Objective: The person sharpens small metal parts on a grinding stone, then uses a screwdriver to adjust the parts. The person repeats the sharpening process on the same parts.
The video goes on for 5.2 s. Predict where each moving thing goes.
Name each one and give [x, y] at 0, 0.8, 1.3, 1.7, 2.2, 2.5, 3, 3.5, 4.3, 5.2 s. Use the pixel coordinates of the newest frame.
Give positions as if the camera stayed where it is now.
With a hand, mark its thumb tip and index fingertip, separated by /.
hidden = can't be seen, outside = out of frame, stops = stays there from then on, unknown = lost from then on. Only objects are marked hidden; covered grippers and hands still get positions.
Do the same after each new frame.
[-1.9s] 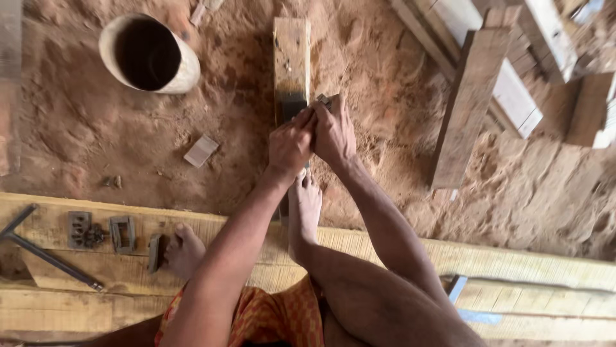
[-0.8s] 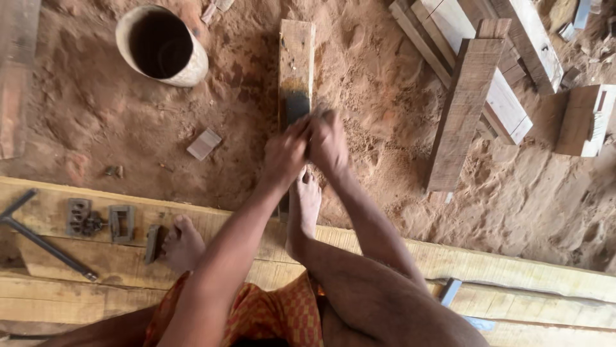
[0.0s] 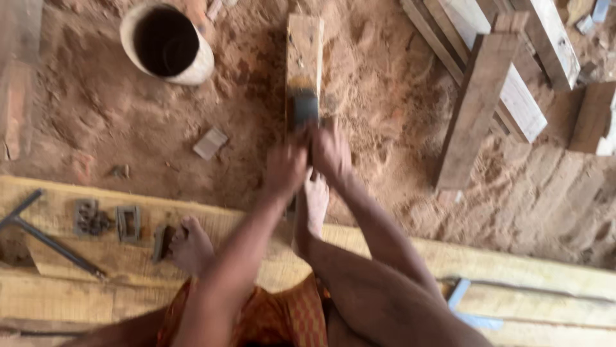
dark metal blade holder with screws: [316, 127] [309, 147] [304, 152] [317, 114] [313, 119] [317, 112] [315, 111] [304, 116] [292, 142] [302, 105]
left hand: [308, 144]/[309, 133] [311, 173]/[306, 151] [304, 170]/[301, 154] [309, 140]/[308, 127] [303, 146]/[305, 129] [308, 146]/[305, 129] [305, 140]/[304, 122] [295, 139]/[300, 126] [292, 164]/[289, 141] [293, 132]/[292, 120]
right hand: [309, 125]/[308, 119] [306, 159]/[306, 152] [303, 157]/[303, 150] [308, 122]/[310, 121] [308, 134]/[308, 123] [310, 122]/[311, 114] [305, 123]/[305, 121] [303, 127]/[303, 126] [290, 144]/[289, 138] [295, 116]/[296, 112]

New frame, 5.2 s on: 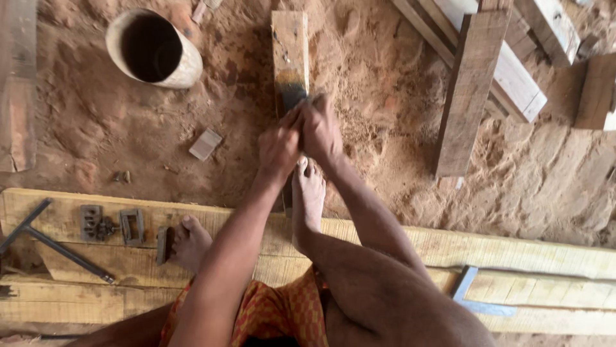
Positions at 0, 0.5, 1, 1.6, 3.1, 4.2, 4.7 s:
dark metal blade holder with screws: [309, 100] [308, 99] [305, 102] [292, 143] [297, 139] [304, 147] [305, 147]
left hand: [301, 129]/[299, 116] [300, 128]/[298, 117] [296, 132]/[298, 114] [297, 157]/[290, 137] [293, 155]/[295, 137] [299, 166]/[300, 154] [300, 164]/[303, 147]
right hand: [303, 112]/[303, 108] [302, 110]/[303, 106] [300, 118]/[300, 110] [292, 141]/[292, 134] [298, 135]/[296, 136] [303, 148]/[301, 145] [305, 148]/[304, 139]

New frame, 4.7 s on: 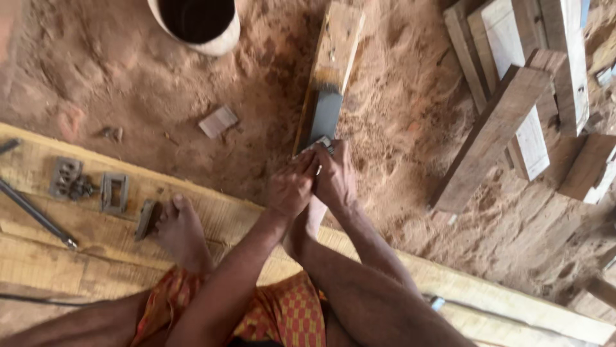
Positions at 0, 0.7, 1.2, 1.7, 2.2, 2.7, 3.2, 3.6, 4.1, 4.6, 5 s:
dark metal blade holder with screws: [321, 144] [339, 92] [339, 98] [338, 95] [341, 95] [359, 95] [361, 98] [342, 125] [342, 128] [334, 134] [324, 154]
left hand: [312, 161]/[320, 144] [325, 122]/[334, 112] [324, 125]/[334, 107] [327, 121]/[332, 114] [327, 113]/[336, 105] [343, 116]/[357, 103] [346, 121]/[359, 108] [328, 152]/[337, 133] [329, 147]/[335, 132] [323, 162]/[330, 143] [320, 170]/[322, 155]
right hand: [319, 145]/[320, 135] [329, 104]/[337, 101] [331, 108]/[334, 104] [331, 107]/[334, 105] [334, 101]/[336, 101] [351, 106]/[355, 100] [353, 107]/[354, 107] [341, 132]/[340, 125] [333, 133]/[335, 129] [330, 135]/[330, 138] [326, 156]/[324, 150]

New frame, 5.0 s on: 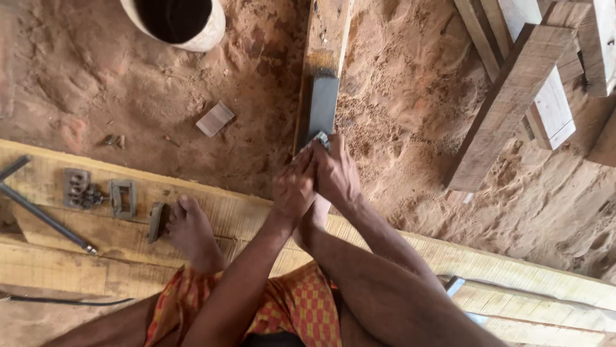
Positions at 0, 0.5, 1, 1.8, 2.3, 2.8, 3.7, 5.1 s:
dark metal blade holder with screws: [320, 139] [321, 137] [323, 135] [341, 79] [344, 81] [349, 75] [379, 155] [378, 149]
left hand: [317, 155]/[317, 139] [315, 160]/[321, 141] [315, 152]/[323, 137] [327, 101]/[339, 90] [327, 114]/[334, 102] [343, 97]/[343, 93] [367, 169]/[383, 143] [352, 150]/[372, 137]
right hand: [322, 141]/[320, 134] [325, 141]/[321, 134] [329, 116]/[330, 116] [337, 84]/[334, 82] [333, 94]/[332, 94] [344, 86]/[351, 76] [367, 173]/[352, 144] [390, 163]/[376, 134]

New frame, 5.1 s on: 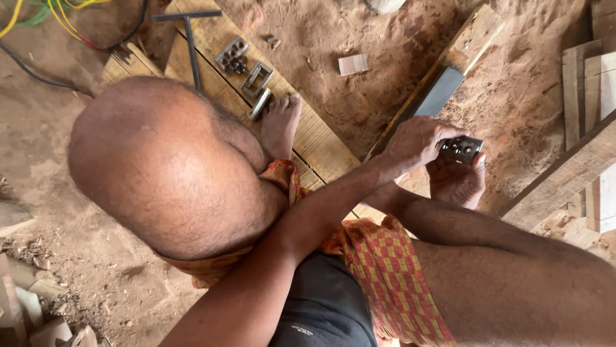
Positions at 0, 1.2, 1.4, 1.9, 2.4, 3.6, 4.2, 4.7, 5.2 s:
dark metal blade holder with screws: [461, 148] [429, 144] [413, 149] [411, 146] [405, 151] stops
small dark bolt: [271, 42] [271, 42] [271, 42] [271, 42] [272, 54] [206, 79] [218, 90] [223, 83] [223, 83]
left hand: [440, 139]/[465, 132] [426, 111]/[440, 106] [401, 20]/[391, 35] [255, 34]/[253, 43] [261, 50]/[255, 50] [214, 88]/[209, 82] [225, 102]/[217, 97] [220, 84]/[216, 69] [206, 69]/[243, 54]
right hand: [468, 162]/[458, 142] [436, 152]/[425, 137] [434, 151]/[424, 136] [422, 151]/[415, 138] [411, 158]/[411, 147] stops

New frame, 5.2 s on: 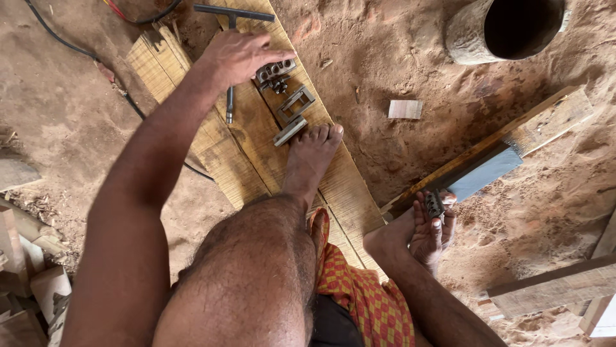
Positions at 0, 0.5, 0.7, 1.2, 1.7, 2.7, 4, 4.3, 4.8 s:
dark metal blade holder with screws: [434, 204] [433, 204] [433, 203] [430, 202] [431, 205] [419, 201] [405, 191] [408, 197] [422, 200]
grey metal blade holder with four holes: [276, 68] [272, 48] [269, 36] [265, 38] [275, 52] [409, 91] [467, 204] [411, 145] [258, 51]
left hand: [249, 59]/[293, 53] [260, 74]/[275, 29] [252, 44]/[282, 37] [236, 47]/[284, 45] [257, 65]/[285, 50] [355, 119]/[355, 56] [394, 165]/[396, 133] [360, 131]/[352, 84] [252, 80]/[252, 21]
right hand: [438, 219]/[442, 204] [439, 221]/[443, 206] [438, 220]/[442, 205] [437, 219]/[441, 203] [437, 218]/[440, 202] [424, 219]/[428, 199] [400, 204]/[408, 191] [406, 209]/[416, 195] [424, 213]/[432, 196]

